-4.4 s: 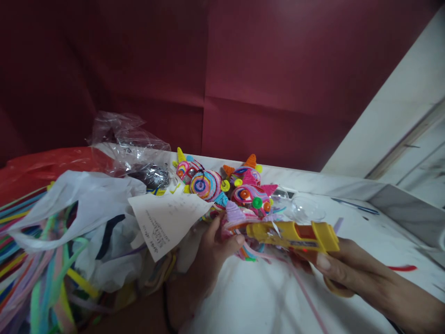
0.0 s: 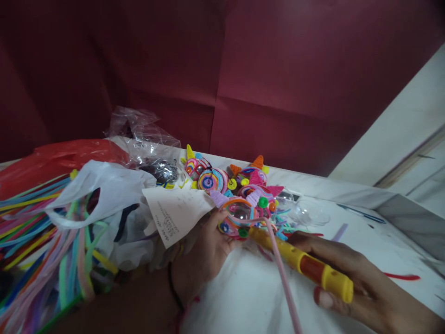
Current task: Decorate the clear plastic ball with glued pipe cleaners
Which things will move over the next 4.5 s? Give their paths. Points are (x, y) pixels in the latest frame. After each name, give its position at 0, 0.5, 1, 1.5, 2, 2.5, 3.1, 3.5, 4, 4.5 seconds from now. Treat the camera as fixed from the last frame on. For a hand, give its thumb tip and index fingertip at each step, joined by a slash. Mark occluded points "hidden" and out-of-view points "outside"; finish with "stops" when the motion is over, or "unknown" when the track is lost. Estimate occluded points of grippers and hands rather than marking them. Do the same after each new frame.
long pink pipe cleaner: (282, 273) (294, 268) (298, 272) (297, 271) (295, 271) (292, 269) (293, 269) (294, 270) (297, 271) (293, 270)
right hand: (309, 300)/(291, 270) (299, 292)/(284, 266) (301, 296)/(285, 268) (301, 298)/(297, 281) (303, 296)/(303, 282) (309, 291)/(299, 266) (304, 295)/(301, 277) (300, 292)/(304, 281) (302, 293)/(300, 279) (308, 291)/(307, 279)

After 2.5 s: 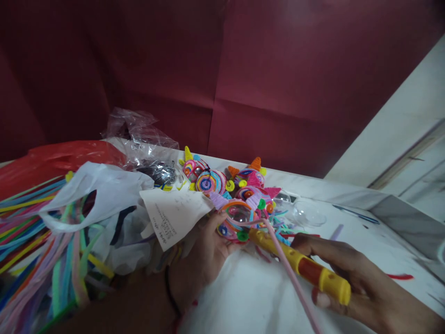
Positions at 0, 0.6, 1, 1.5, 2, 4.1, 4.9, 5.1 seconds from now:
yellow hot glue gun: (303, 264) (301, 265) (298, 265) (298, 266) (302, 264) (306, 253) (302, 278) (283, 297)
clear plastic ball decorated with lilac ears: (238, 218) (238, 219) (238, 219) (238, 219) (238, 218) (238, 217) (232, 201) (235, 205)
long pink pipe cleaner: (289, 271) (290, 270) (291, 271) (294, 273) (290, 271) (272, 272) (279, 261) (283, 267)
left hand: (228, 212)/(231, 202) (228, 213)/(230, 200) (229, 214)/(228, 200) (230, 215)/(232, 203) (229, 213)/(230, 201) (227, 211)/(224, 199) (219, 200)/(216, 192) (222, 203)/(218, 194)
right hand: (305, 293)/(296, 267) (301, 296)/(298, 279) (297, 294)/(300, 282) (299, 295)/(296, 281) (304, 293)/(304, 281) (306, 274)/(304, 263) (317, 302)/(308, 263) (298, 332)/(284, 292)

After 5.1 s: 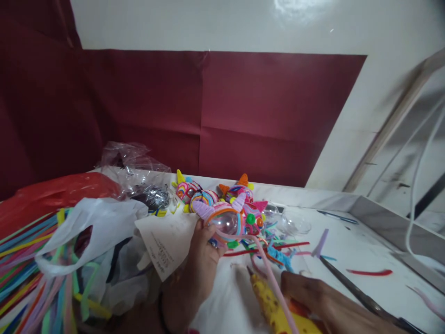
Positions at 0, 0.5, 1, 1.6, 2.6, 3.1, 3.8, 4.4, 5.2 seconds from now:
yellow hot glue gun: (282, 313) outside stops
long pink pipe cleaner: (274, 280) (285, 287) (296, 289) (292, 295) (290, 300) (288, 296) (291, 295) (312, 289) (316, 295)
left hand: (215, 224)/(211, 216) (223, 227)/(218, 213) (224, 227)/(216, 211) (226, 228)/(217, 213) (225, 228)/(217, 217) stops
right hand: outside/(282, 307) (273, 261)/(271, 260) (248, 236)/(249, 245) (244, 238)/(245, 247) (245, 239)/(244, 241) (245, 240)/(243, 241) (242, 238)/(244, 245) (248, 237)/(246, 238) (250, 235)/(248, 241)

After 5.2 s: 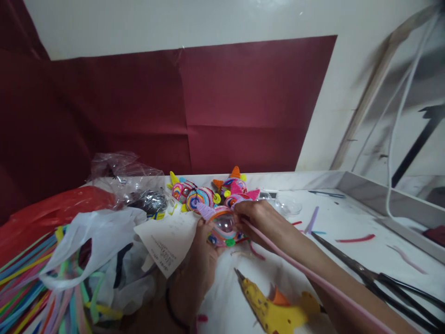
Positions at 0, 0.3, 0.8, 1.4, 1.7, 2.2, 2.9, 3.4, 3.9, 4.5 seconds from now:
long pink pipe cleaner: (302, 268) (306, 260) (299, 253) (301, 258) (309, 243) (327, 234) (327, 233) (324, 231) (316, 230) (315, 229)

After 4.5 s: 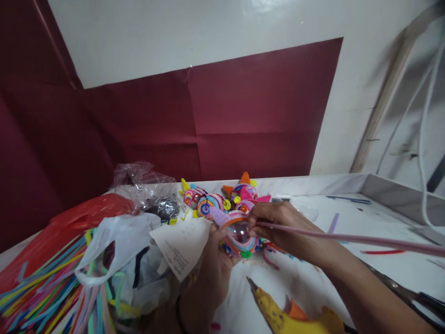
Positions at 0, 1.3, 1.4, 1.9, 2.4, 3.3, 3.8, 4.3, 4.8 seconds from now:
clear plastic ball decorated with lilac ears: (240, 233) (239, 232) (240, 232) (239, 232) (239, 233) (238, 230) (236, 227) (239, 208) (256, 193)
long pink pipe cleaner: (330, 236) (339, 225) (340, 225) (340, 232) (340, 238) (309, 248) (324, 259) (360, 260) (396, 253)
left hand: (228, 225)/(225, 214) (229, 225)/(226, 213) (229, 225)/(227, 213) (229, 226)/(226, 215) (229, 226)/(226, 213) (231, 229)/(227, 217) (224, 225)/(221, 220) (225, 209)/(218, 186) (239, 192)/(234, 168)
right hand: (251, 227)/(253, 233) (257, 229)/(259, 232) (260, 228)/(261, 232) (260, 228)/(256, 233) (259, 228)/(252, 232) (253, 226)/(258, 236) (250, 220)/(254, 232) (263, 208)/(272, 221) (283, 194)/(284, 205)

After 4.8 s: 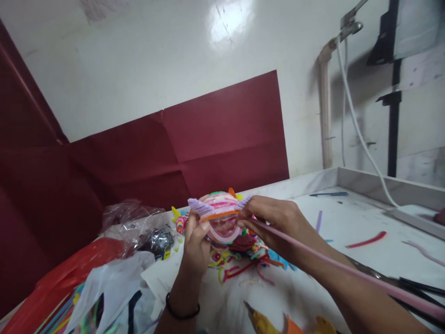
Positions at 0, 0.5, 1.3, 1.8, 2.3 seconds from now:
clear plastic ball decorated with lilac ears: (223, 219) (223, 218) (228, 221) (231, 223) (231, 223)
long pink pipe cleaner: (323, 258) (321, 256) (323, 256) (326, 248) (320, 244)
left hand: (209, 221)/(206, 197) (211, 219)/(207, 196) (215, 219)/(213, 205) (217, 220)/(216, 203) (218, 222)/(216, 207)

